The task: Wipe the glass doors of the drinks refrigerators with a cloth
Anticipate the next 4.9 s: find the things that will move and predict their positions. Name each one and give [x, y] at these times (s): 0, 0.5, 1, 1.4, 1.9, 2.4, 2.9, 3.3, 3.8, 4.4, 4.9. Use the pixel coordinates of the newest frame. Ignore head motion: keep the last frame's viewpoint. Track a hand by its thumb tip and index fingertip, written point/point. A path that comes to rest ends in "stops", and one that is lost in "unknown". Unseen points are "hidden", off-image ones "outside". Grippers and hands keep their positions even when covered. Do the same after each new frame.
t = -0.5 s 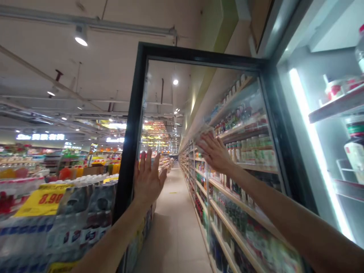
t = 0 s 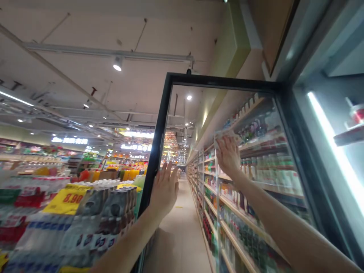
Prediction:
white cleaning cloth: [227, 140] [184, 152] outside outside [293, 217] [264, 203] [265, 212] [277, 199] [293, 194] [249, 172] [265, 158]
left hand: [174, 181]/[176, 168] [154, 187]/[160, 174] [161, 211]/[169, 194] [175, 230]/[176, 210] [177, 230]/[178, 212] [177, 230]/[179, 211] [176, 230]/[178, 212] [177, 230]/[178, 212] [177, 229]/[178, 211] [186, 191]/[182, 174] [185, 191]/[181, 175]
right hand: [211, 151]/[209, 141] [178, 188]/[170, 176] outside outside [269, 235]/[269, 216] [264, 224]/[261, 206] [273, 215]/[271, 201] [277, 208]/[277, 192] [269, 202]/[270, 186] [256, 183]/[252, 169] [254, 172]/[250, 159]

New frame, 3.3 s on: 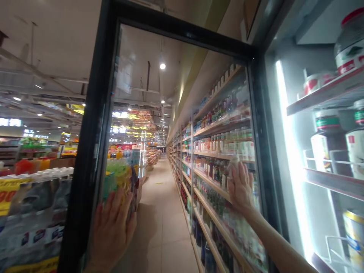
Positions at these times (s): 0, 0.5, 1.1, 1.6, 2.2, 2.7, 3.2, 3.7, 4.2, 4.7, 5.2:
white cleaning cloth: [235, 168] [249, 163] [215, 147] [230, 131] [191, 145] [166, 133] [169, 126] [148, 120] [205, 146] [197, 170] [122, 157]
left hand: [133, 213]/[131, 195] [133, 211]/[131, 194] [143, 171]/[136, 153] [142, 172]/[135, 153] [157, 169]/[155, 152] [172, 152]/[172, 135] [187, 147]/[185, 132] [175, 144]/[169, 126] [204, 169]/[207, 152] [188, 182]/[191, 163] [152, 176]/[144, 158]
right hand: [235, 176]/[237, 162] [229, 172]/[231, 158] [220, 156]/[218, 143] [219, 145]/[217, 133] [193, 159]/[194, 140] [228, 159]/[234, 146] [231, 160]/[236, 146] [230, 160]/[236, 147] [232, 160]/[236, 147] [231, 161]/[235, 147] [228, 161]/[234, 148]

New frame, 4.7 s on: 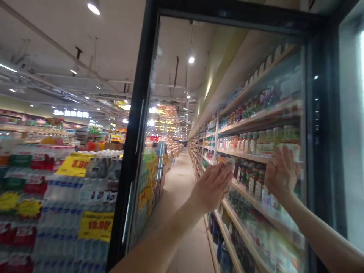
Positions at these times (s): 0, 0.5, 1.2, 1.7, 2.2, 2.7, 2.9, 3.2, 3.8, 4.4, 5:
white cleaning cloth: [227, 166] [158, 146] [168, 139] [162, 160] [212, 146] [195, 118] [235, 135] [202, 118] [193, 134] [182, 176] [177, 167]
left hand: [216, 177]/[221, 158] [182, 165]/[176, 148] [191, 157]/[187, 141] [177, 172]/[170, 159] [203, 156]/[207, 141] [211, 135]/[211, 122] [226, 148]/[234, 135] [214, 141]/[217, 128] [196, 153]/[199, 139] [179, 189]/[182, 175] [180, 186]/[181, 172]
right hand: [268, 162]/[274, 147] [263, 161]/[273, 148] stops

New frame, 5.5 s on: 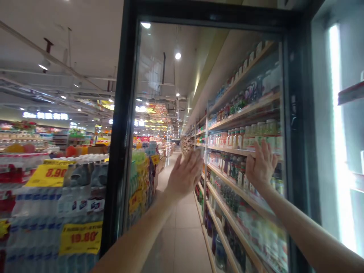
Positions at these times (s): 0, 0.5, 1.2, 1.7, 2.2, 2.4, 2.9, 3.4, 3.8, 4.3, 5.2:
white cleaning cloth: [197, 155] [207, 135] [151, 112] [210, 137] [220, 136] [178, 118] [178, 145] [139, 161] [163, 180] [153, 168] [226, 167]
left hand: [197, 171]/[200, 156] [211, 153]/[213, 138] [176, 132]/[171, 118] [199, 143]/[204, 130] [210, 145]/[219, 132] [189, 139]/[189, 124] [172, 160]/[175, 145] [156, 181]/[152, 166] [159, 195]/[162, 182] [163, 188]/[165, 174] [213, 172]/[221, 157]

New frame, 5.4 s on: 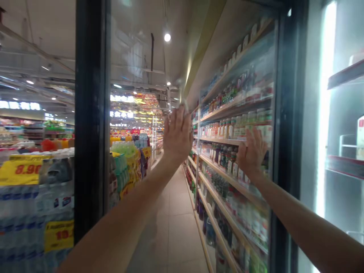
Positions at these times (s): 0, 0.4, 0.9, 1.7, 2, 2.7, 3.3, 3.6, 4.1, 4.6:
white cleaning cloth: [183, 111] [171, 123] [194, 166] [165, 136] [235, 129] [231, 158] [235, 178] [255, 189] [234, 182] [204, 195]
left hand: [199, 142]/[201, 124] [182, 150]/[184, 132] [177, 171]/[189, 159] [139, 169]/[131, 151] [140, 168]/[132, 150] [146, 175]/[136, 159] [148, 185]/[142, 169] stops
right hand: [241, 143]/[247, 130] [241, 144]/[246, 130] [240, 144]/[245, 130] [172, 149]/[168, 136] [225, 140]/[228, 127] [222, 173]/[220, 161] [222, 194]/[222, 179] [230, 199]/[232, 183] [237, 197]/[234, 182] [214, 213]/[204, 201]

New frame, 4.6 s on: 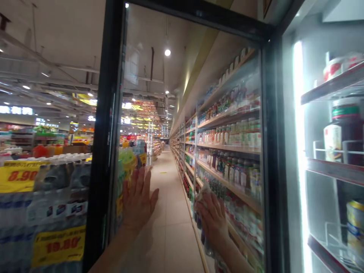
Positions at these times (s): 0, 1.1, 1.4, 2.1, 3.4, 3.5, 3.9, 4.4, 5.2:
white cleaning cloth: [205, 196] [195, 179] [200, 173] [219, 154] [172, 143] [187, 115] [145, 163] [192, 192] [199, 204]
right hand: [214, 212]/[205, 200] [204, 191]/[197, 181] [210, 184]/[205, 172] [225, 166]/[221, 155] [178, 156]/[167, 149] [180, 142]/[173, 132] [148, 205]/[134, 196] [197, 213]/[185, 205] [210, 215]/[202, 202]

